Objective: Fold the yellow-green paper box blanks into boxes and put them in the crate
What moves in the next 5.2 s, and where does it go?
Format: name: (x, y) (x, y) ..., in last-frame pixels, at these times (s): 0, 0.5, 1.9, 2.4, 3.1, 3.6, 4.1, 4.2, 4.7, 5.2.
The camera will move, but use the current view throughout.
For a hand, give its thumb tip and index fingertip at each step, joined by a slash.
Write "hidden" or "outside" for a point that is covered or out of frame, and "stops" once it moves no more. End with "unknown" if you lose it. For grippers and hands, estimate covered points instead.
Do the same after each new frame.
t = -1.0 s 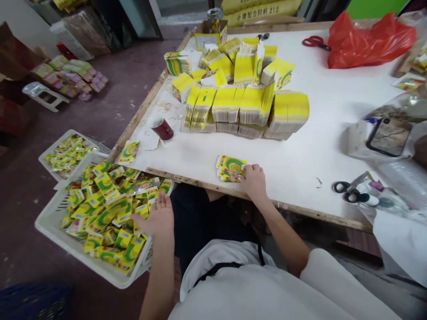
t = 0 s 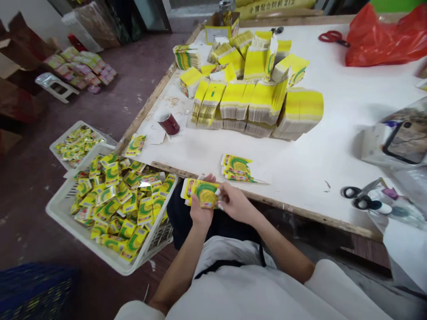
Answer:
yellow-green paper box: (202, 193) (209, 195) (212, 196) (214, 190) hidden hidden hidden hidden hidden hidden
yellow-green paper box: (237, 167) (237, 167) (237, 167) (237, 167) (237, 167) (198, 193) (211, 201) (214, 204) (222, 199) (220, 200)
left hand: (191, 192)/(203, 182) (199, 193)/(202, 188) (217, 206)/(210, 188) (215, 199)/(202, 182) (191, 188)/(196, 182) (187, 195)/(198, 187) (209, 215)/(205, 179) (225, 218)/(217, 186) (228, 206)/(218, 189) (225, 208)/(215, 189)
right hand: (220, 200)/(222, 193) (225, 192)/(221, 191) (219, 199)/(210, 186) (220, 195)/(220, 175) (245, 175)/(247, 169) (206, 209)/(210, 196) (229, 195)/(223, 201) (225, 199)/(223, 190) (228, 183)/(219, 180) (218, 193)/(210, 182)

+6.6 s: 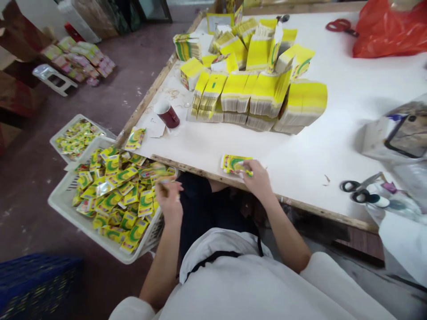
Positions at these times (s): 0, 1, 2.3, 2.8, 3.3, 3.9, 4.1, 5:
yellow-green paper box: (162, 178) (136, 177) stops
yellow-green paper box: (237, 164) (238, 161) (208, 194) (221, 196) (216, 187) (213, 191) (202, 188) hidden
left hand: (176, 182)/(171, 177) (190, 185)/(192, 184) (216, 205)/(206, 175) (227, 205)/(219, 187) (218, 198)/(210, 179) (215, 201)/(214, 185) (205, 193)/(198, 180) (189, 182)/(194, 178)
right hand: (237, 174)/(239, 165) (249, 172)/(250, 166) (222, 190)/(215, 193) (214, 191)/(211, 178) (222, 187)/(215, 171) (223, 199)/(215, 192) (223, 189)/(220, 170) (247, 169)/(248, 165)

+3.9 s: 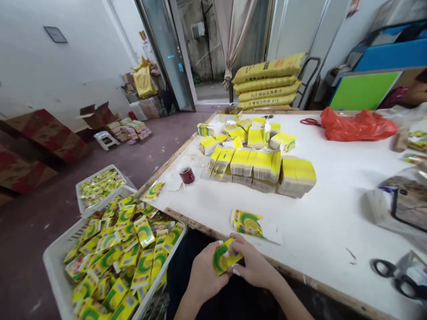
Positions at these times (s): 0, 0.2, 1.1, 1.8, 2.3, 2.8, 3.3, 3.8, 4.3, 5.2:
yellow-green paper box: (226, 256) (216, 250) hidden hidden hidden hidden hidden hidden hidden hidden
yellow-green paper box: (248, 223) (248, 223) (246, 221) (214, 248) (223, 254) (229, 259) (233, 252) (236, 259) (232, 255) hidden
left hand: (227, 272)/(226, 249) (216, 259)/(209, 240) (201, 242)/(205, 238) (204, 246)/(211, 236) (232, 266)/(219, 229) (239, 263)/(231, 242) (232, 265)/(229, 241) (240, 277)/(239, 255) (234, 269)/(227, 244) (206, 243)/(207, 239)
right hand: (236, 271)/(227, 259) (235, 256)/(232, 231) (260, 232)/(261, 227) (223, 261)/(228, 253) (241, 249)/(234, 255) unknown

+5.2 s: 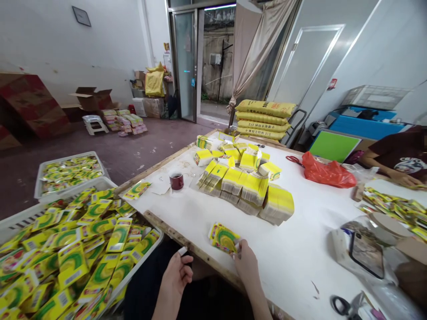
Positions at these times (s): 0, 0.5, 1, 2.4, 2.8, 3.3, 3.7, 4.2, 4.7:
yellow-green paper box: (225, 238) (181, 263) (191, 267) (204, 279) (201, 271) (198, 267) (127, 252) (120, 261) (120, 261)
yellow-green paper box: hidden (228, 238) (228, 238) (228, 238) (228, 238) (228, 238) (228, 236) (223, 237) (179, 263)
left hand: (184, 256)/(185, 253) (170, 259)/(185, 260) (201, 261)/(193, 255) (210, 293)/(208, 258) (201, 291)/(202, 259) (194, 277)/(189, 247) (168, 254)/(154, 239) (201, 272)/(199, 255) (175, 253)/(189, 261)
right hand: (238, 254)/(237, 249) (188, 311)/(195, 292) unknown

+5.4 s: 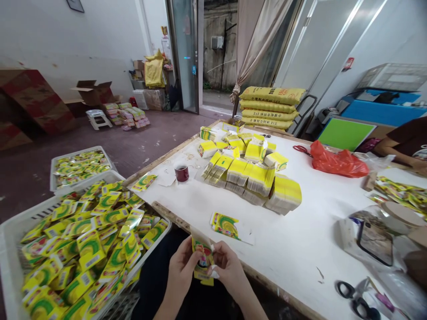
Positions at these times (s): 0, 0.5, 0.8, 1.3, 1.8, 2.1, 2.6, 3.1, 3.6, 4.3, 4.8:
yellow-green paper box: (203, 260) (205, 257) (201, 268) (214, 268) (208, 257) (206, 260) (208, 255) (203, 259) (189, 248) (86, 259) (86, 259)
yellow-green paper box: (225, 225) (225, 225) (225, 225) (225, 225) (225, 225) (225, 225) (225, 225) (225, 225) (225, 225) (224, 223) (192, 249)
left hand: (200, 251)/(199, 236) (190, 258)/(199, 229) (208, 278)/(207, 244) (209, 281)/(211, 252) (208, 271)/(206, 246) (203, 271)/(206, 248) (206, 269)/(208, 246) (205, 272)/(206, 249) (187, 252)/(184, 237) (180, 243)/(181, 237) (193, 245)/(200, 237)
right hand: (204, 273)/(212, 256) (221, 254)/(215, 260) (217, 258)/(220, 237) (219, 245)/(201, 244) (210, 267)/(206, 241) (215, 265)/(208, 241) (214, 272)/(206, 251) (214, 268)/(202, 250) (214, 254)/(215, 232) (232, 233)/(233, 227) (213, 257)/(214, 247)

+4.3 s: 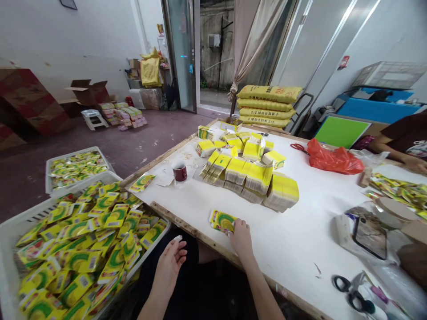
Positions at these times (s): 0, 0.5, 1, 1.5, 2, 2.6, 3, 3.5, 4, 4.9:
yellow-green paper box: (223, 221) (191, 248) (191, 249) (186, 251) (205, 249) (213, 263) (211, 256) (207, 260) (131, 247) hidden
left hand: (179, 242)/(180, 237) (192, 244)/(199, 235) (193, 245)/(200, 240) (178, 244)/(188, 244) (191, 250)/(196, 232) (215, 274)/(212, 245) (215, 274)/(213, 246) (210, 275)/(210, 251) (141, 243)/(158, 237) (188, 245)/(187, 243)
right hand: (231, 231)/(231, 225) (212, 256)/(213, 245) (195, 273)/(205, 258) (187, 280)/(195, 259) (224, 248)/(216, 250) (212, 248)/(205, 237) (213, 267)/(207, 241) (216, 267)/(207, 263) (225, 229)/(226, 221) (230, 225)/(234, 222)

